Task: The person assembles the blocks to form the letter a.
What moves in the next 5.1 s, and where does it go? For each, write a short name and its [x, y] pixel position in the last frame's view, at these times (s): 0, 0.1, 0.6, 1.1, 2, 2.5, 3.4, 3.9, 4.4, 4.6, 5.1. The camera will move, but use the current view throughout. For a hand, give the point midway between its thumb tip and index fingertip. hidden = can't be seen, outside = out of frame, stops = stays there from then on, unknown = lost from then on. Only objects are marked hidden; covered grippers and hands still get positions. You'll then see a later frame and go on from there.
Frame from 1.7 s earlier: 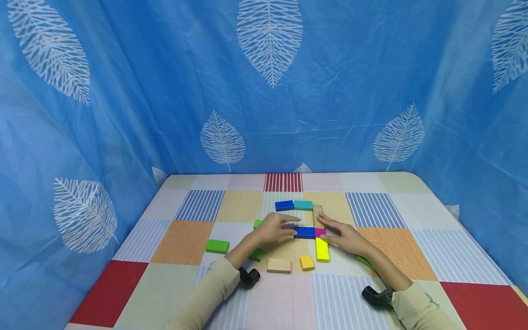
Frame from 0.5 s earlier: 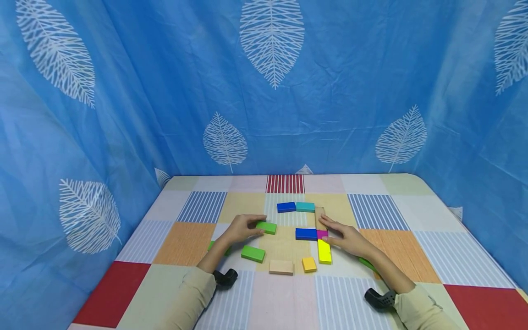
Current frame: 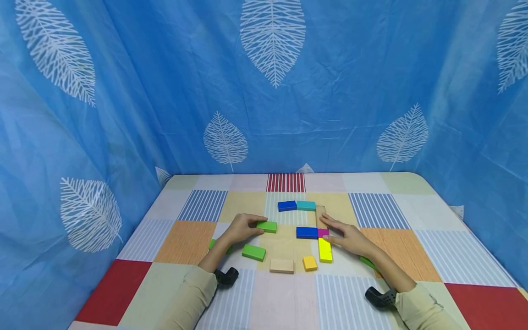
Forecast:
green rectangular block: [266, 226] [268, 227] [281, 228] [286, 232] stops
left hand: [268, 226] [269, 226] [282, 229] [286, 232] [287, 234] [286, 234] [285, 230] [271, 229] [262, 249] stops

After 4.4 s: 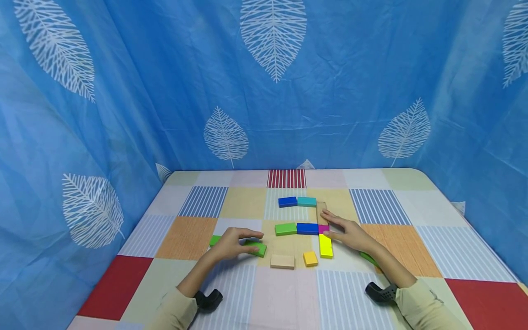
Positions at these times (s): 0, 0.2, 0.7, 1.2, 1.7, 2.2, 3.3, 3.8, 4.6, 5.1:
green rectangular block: [256, 247] [256, 247] [255, 245] [255, 241] [256, 242] [255, 244] [254, 247] [255, 245] [264, 241] [264, 241]

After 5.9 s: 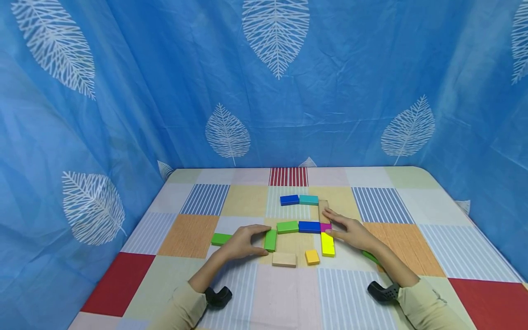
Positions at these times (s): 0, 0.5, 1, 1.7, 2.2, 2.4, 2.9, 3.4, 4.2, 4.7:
plain wooden rectangular block: [285, 259] [285, 259] [285, 259] [285, 259] [285, 259] [285, 260] [298, 273] stops

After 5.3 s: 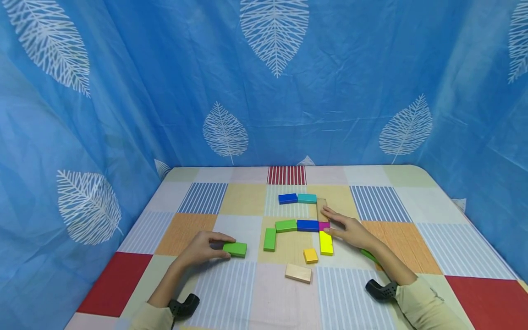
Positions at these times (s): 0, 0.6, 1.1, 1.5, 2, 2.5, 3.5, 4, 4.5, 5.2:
green rectangular block: [235, 249] [269, 266] [282, 268] [292, 271] [292, 271] [292, 271] [292, 271] [292, 271] [291, 270] [281, 264]
plain wooden rectangular block: [298, 273] [298, 273] [307, 273] [318, 276] stops
left hand: [234, 251] [269, 268] [282, 271] [293, 273] [288, 258] [277, 228] stops

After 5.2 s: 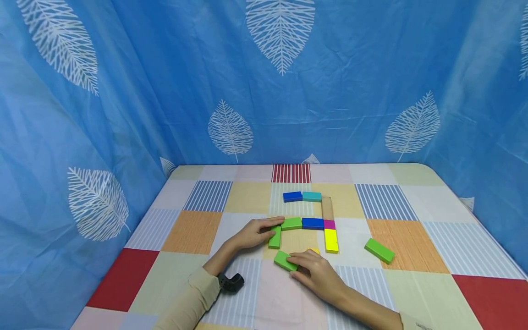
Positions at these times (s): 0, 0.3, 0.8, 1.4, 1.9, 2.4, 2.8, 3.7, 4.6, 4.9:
small orange-yellow square block: [315, 250] [315, 250] [315, 250] [315, 250] [315, 250] [315, 250] [313, 253] [350, 240] stops
right hand: [290, 269] [289, 269] [288, 268] [286, 268] [289, 268] [312, 255] [311, 254] [349, 241] [319, 275] [320, 274]

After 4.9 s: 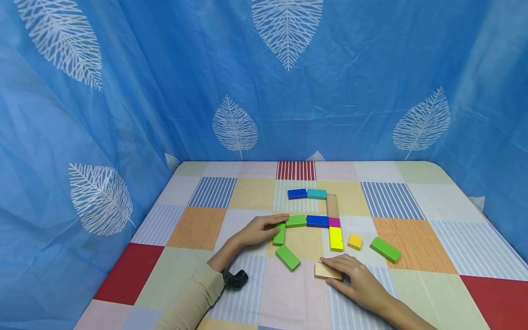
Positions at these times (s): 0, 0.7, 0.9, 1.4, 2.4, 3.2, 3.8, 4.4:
plain wooden rectangular block: [328, 271] [316, 267] stops
small orange-yellow square block: [355, 241] [355, 241] [355, 241] [355, 241] [355, 241] [358, 243] [342, 263] [339, 266]
right hand: [325, 272] [314, 268] [313, 269] [312, 269] [350, 238] [358, 245] [343, 265] [344, 270]

